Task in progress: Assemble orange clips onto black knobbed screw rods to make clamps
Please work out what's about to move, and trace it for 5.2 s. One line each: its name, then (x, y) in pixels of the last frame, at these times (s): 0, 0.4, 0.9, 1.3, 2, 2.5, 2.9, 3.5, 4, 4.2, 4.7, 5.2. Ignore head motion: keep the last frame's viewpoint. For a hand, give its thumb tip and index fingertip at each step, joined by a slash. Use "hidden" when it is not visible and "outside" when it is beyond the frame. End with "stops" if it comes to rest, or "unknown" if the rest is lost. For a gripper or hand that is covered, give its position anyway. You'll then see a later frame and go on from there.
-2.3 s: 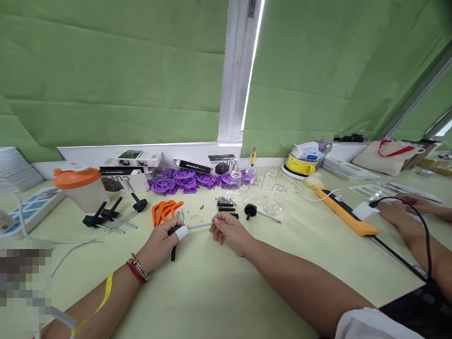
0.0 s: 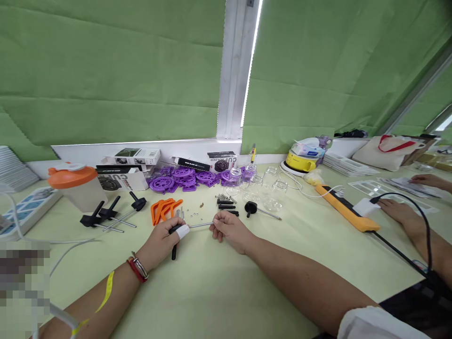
black knobbed screw rod: (189, 228) (188, 228) (188, 228) (189, 227) (188, 227) (188, 227) (189, 227) (188, 228) (189, 228) (189, 228) (190, 236) (239, 236)
left hand: (187, 229)/(187, 230) (188, 229)/(187, 231) (188, 227)/(187, 231) (188, 228)/(187, 231) (189, 228)/(188, 231) (188, 228)/(188, 230) (188, 228)/(188, 230) (189, 228)/(188, 230) (189, 228)/(188, 231) (189, 229)/(188, 231) (193, 236)/(192, 237) (171, 219)/(170, 212)
right hand: (211, 219)/(214, 224) (213, 218)/(214, 225) (213, 216)/(213, 227) (213, 216)/(213, 227) (213, 214)/(214, 229) (212, 215)/(213, 223) (211, 219)/(213, 225) (211, 219)/(213, 227) (210, 220)/(213, 227) (210, 220)/(213, 227) (207, 237)/(201, 237) (260, 234)/(259, 238)

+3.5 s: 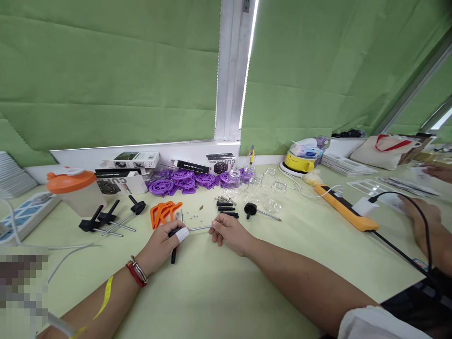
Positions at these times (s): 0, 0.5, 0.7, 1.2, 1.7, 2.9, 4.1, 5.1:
black knobbed screw rod: (188, 231) (188, 231) (189, 230) (191, 239) (239, 237) (250, 216) (254, 216) (257, 219)
black knobbed screw rod: (136, 210) (136, 210) (136, 210) (136, 210) (136, 210) (136, 210) (160, 202) (193, 228)
left hand: (188, 231)/(188, 233) (189, 231)/(188, 234) (189, 232)/(188, 234) (193, 238)/(192, 240) (170, 222)/(170, 215) (143, 222)/(143, 222) (172, 225)/(167, 200) (199, 250)/(206, 245)
right hand: (211, 221)/(213, 229) (210, 222)/(213, 229) (210, 222)/(213, 229) (207, 240)/(201, 239) (261, 236)/(259, 240) (257, 218)/(257, 222) (266, 222)/(264, 224) (194, 286)/(196, 267)

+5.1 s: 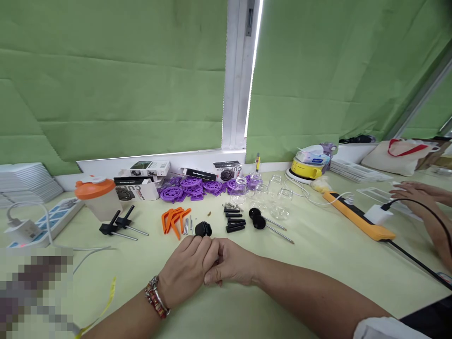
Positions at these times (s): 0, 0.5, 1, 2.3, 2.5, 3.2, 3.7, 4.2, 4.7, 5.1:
black knobbed screw rod: (203, 232) (206, 251) (202, 248) (201, 244) (199, 241) stops
left hand: (209, 253)/(215, 249) (206, 253)/(211, 237) (204, 245)/(202, 245) (203, 244)/(195, 248) (199, 240)/(195, 247) stops
right hand: (205, 286)/(206, 270) (222, 261)/(205, 260) (220, 222)/(212, 221) (217, 217)/(215, 221) (224, 225)/(224, 230) (224, 228)/(222, 231) (224, 229)/(223, 233) (224, 230)/(226, 238) (222, 231)/(225, 241) (223, 230)/(226, 242)

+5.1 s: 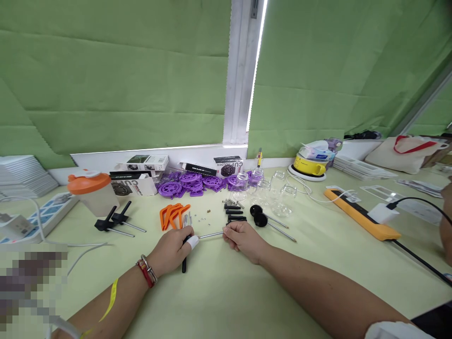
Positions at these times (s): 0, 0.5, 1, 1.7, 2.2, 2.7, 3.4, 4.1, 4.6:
right hand: (223, 228)/(226, 240) (222, 229)/(225, 236) (221, 228)/(225, 237) (223, 224)/(226, 240) (222, 230)/(225, 231) stops

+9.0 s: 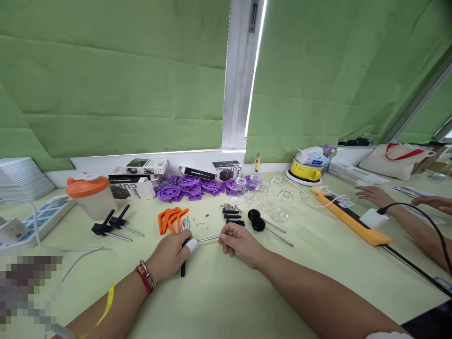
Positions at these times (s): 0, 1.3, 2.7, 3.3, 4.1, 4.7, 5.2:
black knobbed screw rod: (196, 242) (198, 244) (260, 237) (264, 233) (262, 228) (267, 229) (267, 229)
black knobbed screw rod: (122, 224) (122, 224) (122, 224) (126, 219) (138, 224) (163, 231) (177, 229)
left hand: (193, 240)/(191, 248) (195, 244)/(192, 249) (157, 218)/(154, 213) (145, 219)/(131, 210) (143, 218)/(130, 210) (167, 219)/(169, 210) (183, 233)/(180, 220)
right hand: (219, 234)/(223, 238) (220, 236)/(223, 243) (280, 244)/(274, 242) (280, 237)/(273, 232) (270, 214)/(263, 214) (213, 215)/(211, 215) (212, 217)/(210, 219)

